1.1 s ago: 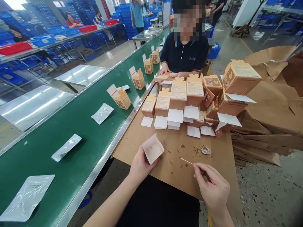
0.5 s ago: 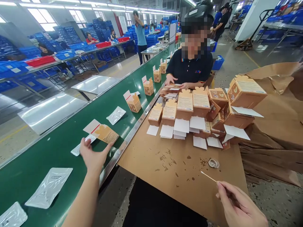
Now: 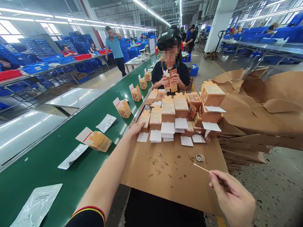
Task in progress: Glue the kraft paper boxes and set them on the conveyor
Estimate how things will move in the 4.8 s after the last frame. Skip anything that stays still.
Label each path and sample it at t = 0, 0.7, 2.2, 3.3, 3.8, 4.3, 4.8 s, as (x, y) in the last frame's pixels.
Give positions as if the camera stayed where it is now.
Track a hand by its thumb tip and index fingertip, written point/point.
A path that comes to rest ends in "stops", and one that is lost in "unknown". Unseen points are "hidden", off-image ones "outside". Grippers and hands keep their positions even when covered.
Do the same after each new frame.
cotton swab: (202, 168) (204, 158) (173, 174) (198, 165) (208, 162) (206, 159) (168, 176)
kraft paper box: (144, 119) (144, 153) (148, 160) (141, 107) stops
kraft paper box: (168, 109) (168, 109) (168, 109) (168, 109) (148, 114) (148, 157) (151, 154)
left hand: (146, 119)/(143, 121) (149, 160)/(143, 154) (151, 170)/(144, 158) (159, 111)/(156, 110) (151, 120)/(147, 111) (152, 162)/(146, 155) (156, 162)/(147, 154)
right hand: (211, 172)/(210, 177) (211, 159)/(208, 164) (181, 175)/(179, 181) (206, 170)/(206, 174) (218, 166)/(214, 170) (213, 160)/(210, 165) (175, 176)/(172, 183)

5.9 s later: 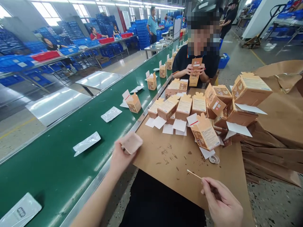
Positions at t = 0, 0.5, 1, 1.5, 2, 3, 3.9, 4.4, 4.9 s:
cotton swab: (195, 175) (197, 170) (228, 187) (236, 183) (221, 162) (211, 184) (212, 175) (219, 171) (228, 166)
kraft paper box: (131, 143) (108, 128) (139, 98) stops
kraft paper box: (205, 132) (205, 132) (205, 132) (200, 132) (182, 147) (188, 161) (108, 124) (114, 113) (114, 113)
kraft paper box: hidden hidden (160, 98) (160, 98) (160, 98) (160, 98) (160, 98) (160, 98) (136, 99)
left hand: (138, 149)/(124, 144) (118, 133)/(105, 129) (157, 142)/(147, 133) (205, 139)/(185, 129) (183, 155)/(173, 143) (186, 172)/(177, 154) (117, 132)/(104, 127) (157, 94)/(154, 98) (142, 107)/(138, 103)
right hand: (204, 180)/(202, 183) (205, 176)/(205, 178) (241, 196)/(238, 199) (249, 194)/(244, 196) (228, 163)/(222, 167) (221, 189)/(216, 194) (223, 184)/(222, 186) unknown

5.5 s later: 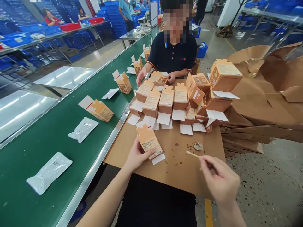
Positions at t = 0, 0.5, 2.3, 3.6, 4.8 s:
cotton swab: (193, 154) (166, 161) (201, 162) (166, 164) (189, 161)
kraft paper box: (150, 141) (150, 142) (124, 80) stops
kraft paper box: (144, 90) (144, 90) hidden (152, 145) (70, 144)
right hand: (200, 159)/(196, 161) (171, 160)/(166, 165) (212, 169)/(210, 171) (170, 163)/(166, 170) (197, 166)/(197, 168)

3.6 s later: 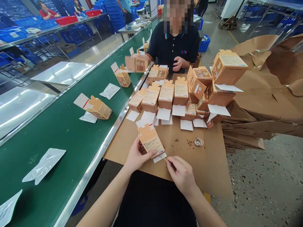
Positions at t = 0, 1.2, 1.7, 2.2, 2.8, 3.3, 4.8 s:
cotton swab: (166, 160) (189, 156) (199, 153) (210, 149) (204, 144) (173, 159) (193, 157)
kraft paper box: (151, 141) (73, 138) (109, 85) stops
kraft paper box: hidden (137, 91) (137, 91) (106, 93) (155, 142) (157, 141) (69, 137)
left hand: (156, 151)/(148, 139) (96, 143)/(73, 142) (128, 86)/(125, 89) (108, 99)/(111, 99) (159, 149)/(150, 137) (159, 149)/(153, 139) (86, 142)/(59, 144)
right hand: (170, 159)/(165, 165) (198, 162)/(197, 164) unknown

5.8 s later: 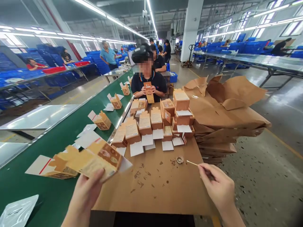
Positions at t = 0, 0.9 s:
cotton swab: (193, 163) (163, 181)
kraft paper box: (97, 160) (141, 169)
left hand: (108, 162)/(108, 152) (146, 178)/(139, 166)
right hand: (201, 166)/(198, 170) (171, 180)/(168, 186)

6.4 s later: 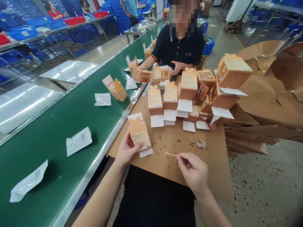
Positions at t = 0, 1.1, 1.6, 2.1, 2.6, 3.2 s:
cotton swab: (171, 154) (165, 159) (176, 159) (201, 153) (213, 151) (184, 155)
kraft paper box: hidden (141, 145) (83, 127) (92, 116) stops
kraft paper box: (155, 100) (155, 100) (155, 100) (155, 100) (132, 110) (153, 133)
right hand: (180, 156)/(177, 161) (174, 160)/(171, 167) (184, 162)/(184, 166) (211, 158)/(209, 162) (223, 156)/(217, 158) (193, 157)/(189, 161)

